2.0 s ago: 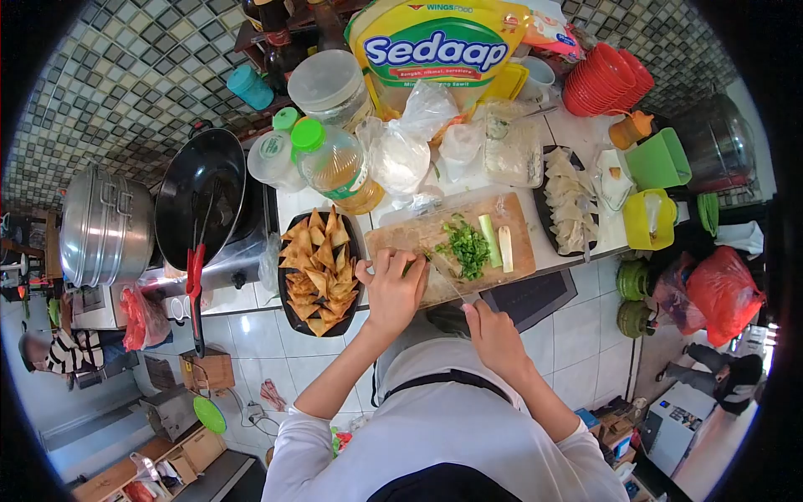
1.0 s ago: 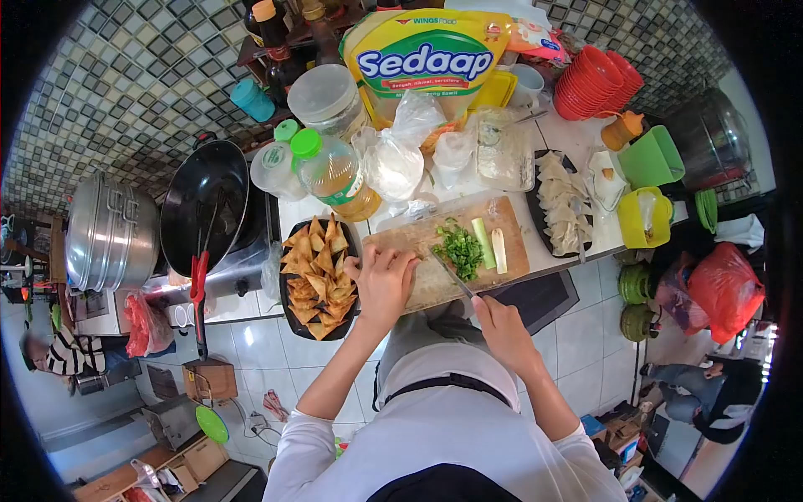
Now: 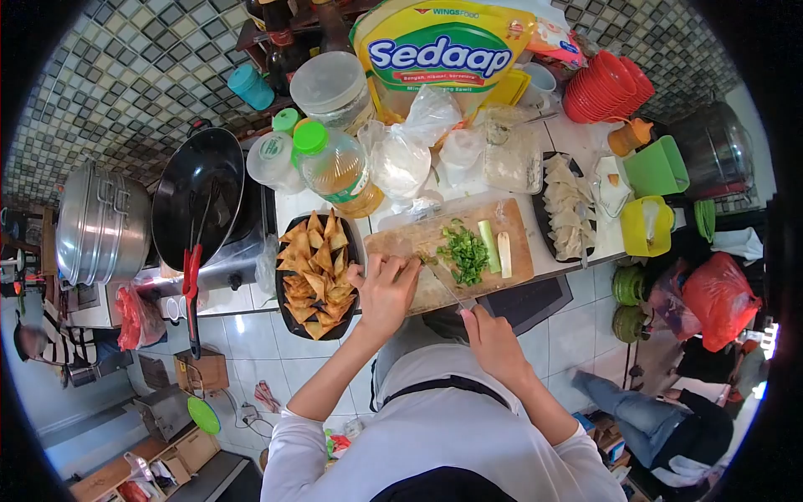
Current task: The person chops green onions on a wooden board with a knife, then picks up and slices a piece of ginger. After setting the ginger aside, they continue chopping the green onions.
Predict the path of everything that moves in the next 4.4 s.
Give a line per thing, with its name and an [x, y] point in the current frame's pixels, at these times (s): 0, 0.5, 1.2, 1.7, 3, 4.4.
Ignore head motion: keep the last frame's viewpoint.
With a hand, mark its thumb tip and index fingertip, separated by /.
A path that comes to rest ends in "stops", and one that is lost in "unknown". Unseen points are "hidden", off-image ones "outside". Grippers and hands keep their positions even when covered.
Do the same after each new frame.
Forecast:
right hand: [463, 313]/[475, 323] [458, 310]/[470, 320] [461, 311]/[466, 320] [457, 306]/[467, 311] [460, 308]/[466, 312] [462, 304]/[475, 306]

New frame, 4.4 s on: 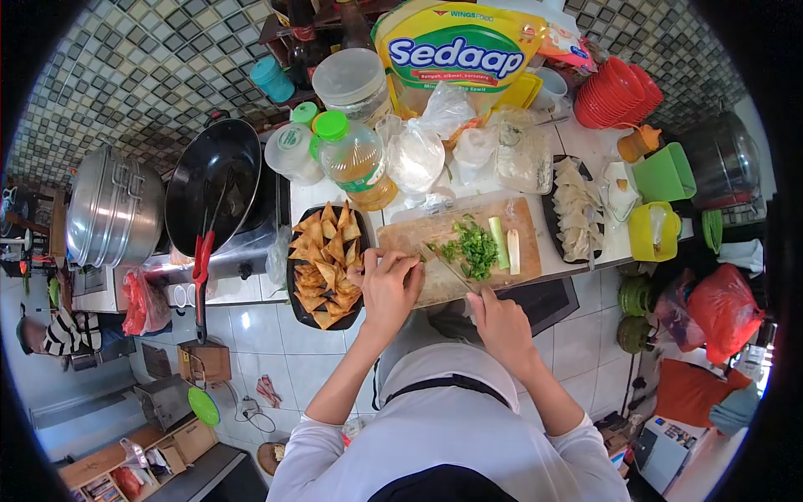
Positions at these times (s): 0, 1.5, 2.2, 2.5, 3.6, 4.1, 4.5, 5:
steel kitchen knife: [460, 279] [459, 282] [445, 286] [460, 282] [455, 289] [461, 288] [469, 281] [457, 288]
right hand: [471, 298]/[483, 301] [469, 297]/[475, 303] [448, 297]/[461, 306] [469, 300]/[479, 308] [462, 300]/[468, 304] [471, 302]/[479, 307] [476, 295]/[488, 302] [469, 303]/[470, 302]

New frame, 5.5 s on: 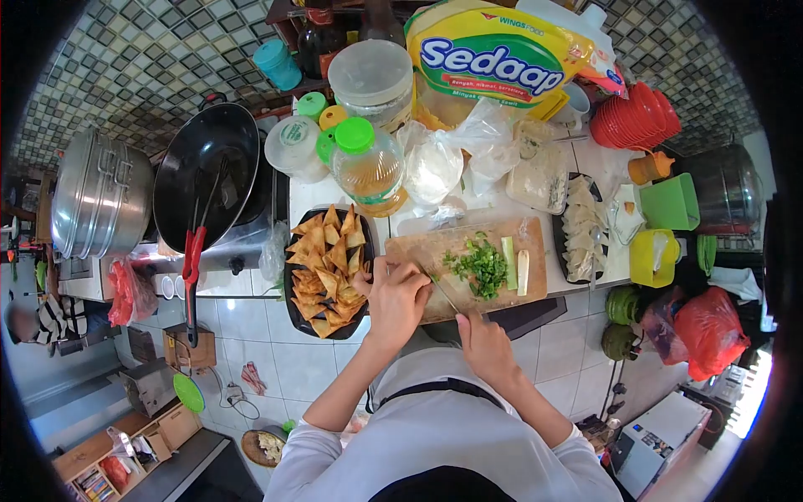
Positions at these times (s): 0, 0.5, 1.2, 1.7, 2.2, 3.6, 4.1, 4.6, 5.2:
steel kitchen knife: [453, 307] [473, 299] [458, 308] [452, 302] [464, 310] [471, 311] [470, 307] [463, 310] [463, 308]
right hand: [459, 319]/[469, 320] [480, 315]/[486, 320] [465, 321]/[473, 323] [459, 316]/[470, 321] [472, 323]/[479, 323] [480, 323]/[482, 329] [482, 321]/[491, 326] [473, 323]/[478, 327] [471, 325]/[482, 332]

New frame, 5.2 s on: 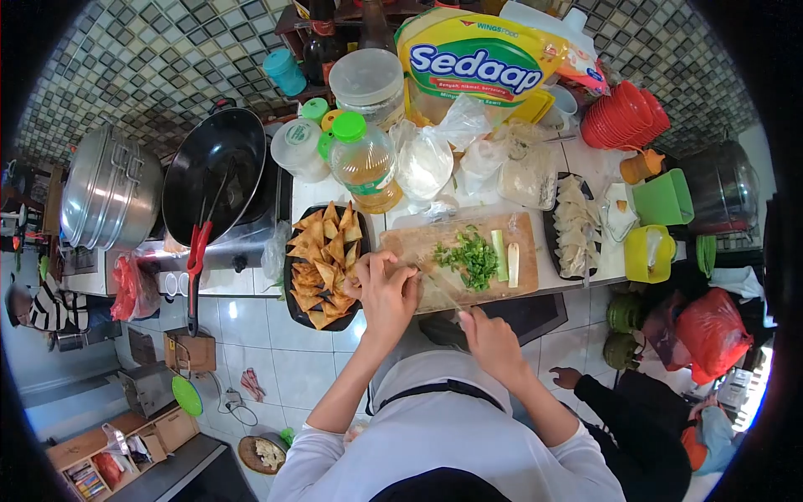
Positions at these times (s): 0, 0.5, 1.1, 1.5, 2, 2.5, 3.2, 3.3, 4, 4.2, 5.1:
steel kitchen knife: [454, 299] [448, 299] [444, 296] [453, 293] [445, 301] [439, 298] [455, 303] [455, 303] [439, 277] stops
left hand: [413, 280]/[412, 276] [408, 282]/[409, 276] [408, 282]/[410, 277] [410, 281]/[406, 277] [410, 283]/[407, 278] [407, 283]/[407, 280] [409, 283]/[406, 278] [410, 282]/[407, 278] [410, 282]/[421, 264] stops
right hand: [462, 314]/[474, 323] [462, 313]/[463, 319] [450, 310]/[460, 315] [467, 309]/[469, 314] [454, 315]/[463, 321] [446, 310]/[459, 315] [464, 315]/[474, 322] [464, 316]/[475, 321] [452, 314]/[461, 289] [530, 277]/[537, 262] [480, 298]/[484, 273]

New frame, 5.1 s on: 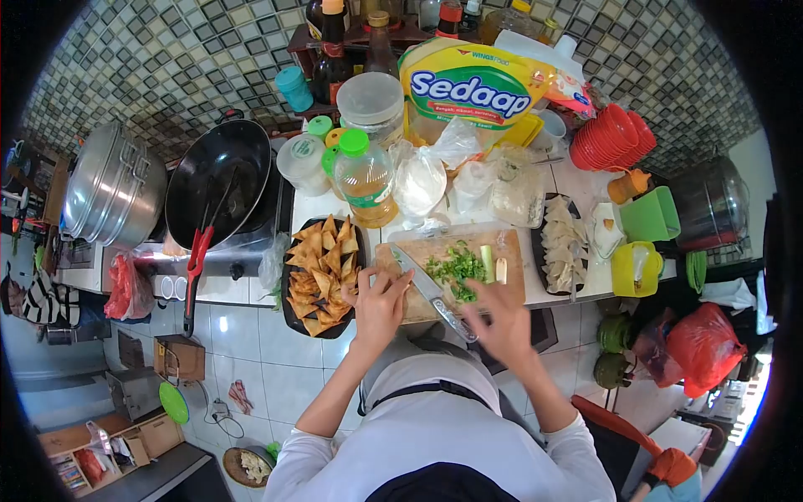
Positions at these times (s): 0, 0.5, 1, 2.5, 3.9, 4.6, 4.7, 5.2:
steel kitchen knife: [433, 294] [443, 293] [437, 312] [438, 307] [434, 316] [431, 317] [436, 319] [428, 316]
left hand: [401, 291]/[411, 272] [401, 287]/[397, 282] [400, 289]/[399, 286] [403, 292]/[402, 285] [400, 293]/[399, 288] stops
right hand: [469, 307]/[472, 283] [454, 324]/[456, 299] [440, 325]/[453, 323] [445, 323]/[452, 326] [439, 334]/[452, 337] [433, 333]/[447, 335] [442, 335]/[455, 337] [436, 335]/[448, 340]

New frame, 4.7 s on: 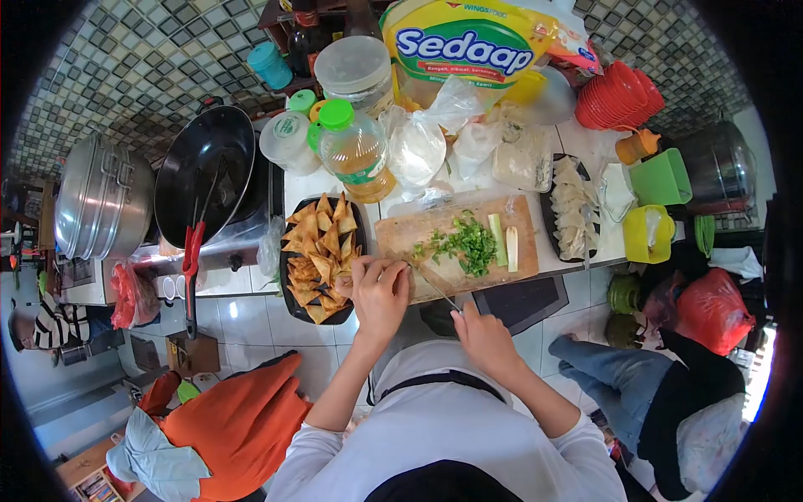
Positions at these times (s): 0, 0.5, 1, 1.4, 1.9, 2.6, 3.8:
steel kitchen knife: [445, 296] [437, 294] [434, 295] [442, 291] [437, 298] [434, 286] [537, 285]
left hand: [404, 272]/[403, 267] [401, 272]/[400, 268] [401, 274]/[400, 269] [401, 275]/[400, 270] [401, 275]/[399, 271] [401, 275]/[399, 271] [480, 240]/[475, 234]
right hand: [452, 314]/[467, 314] [446, 314]/[459, 318] [437, 309]/[453, 306] [450, 309]/[462, 314] [443, 315]/[458, 316] [447, 305]/[460, 305] [550, 308]/[552, 308]

